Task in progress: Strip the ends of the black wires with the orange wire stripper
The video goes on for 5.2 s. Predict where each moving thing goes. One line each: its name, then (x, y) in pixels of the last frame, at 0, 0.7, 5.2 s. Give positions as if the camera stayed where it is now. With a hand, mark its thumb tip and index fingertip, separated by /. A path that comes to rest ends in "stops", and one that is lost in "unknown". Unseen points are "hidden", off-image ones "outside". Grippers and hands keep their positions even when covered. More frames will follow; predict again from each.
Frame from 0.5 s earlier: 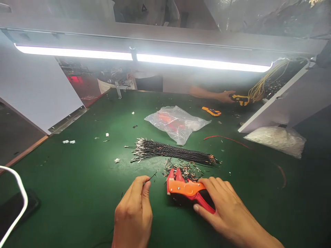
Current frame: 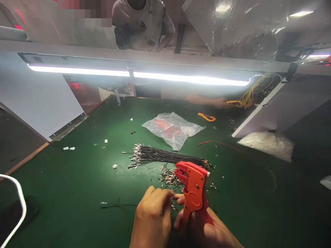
orange and red wire stripper: (195, 192) (197, 193) (203, 192)
single black wire: (132, 205) (127, 214) hidden
left hand: (166, 196)/(173, 200) (163, 194)/(169, 195) unknown
right hand: (206, 234)/(178, 205) (214, 224)/(182, 206) (213, 223)/(189, 214)

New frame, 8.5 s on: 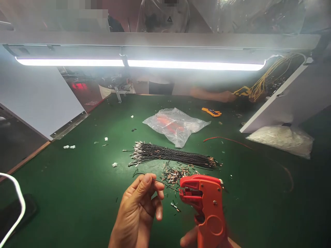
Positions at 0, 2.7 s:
left hand: (155, 175)/(154, 180) (171, 181)/(166, 187)

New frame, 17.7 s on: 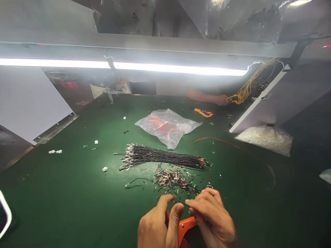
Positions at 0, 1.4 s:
single black wire: (153, 183) (167, 189)
left hand: (177, 203)/(175, 206) (174, 196)/(174, 217)

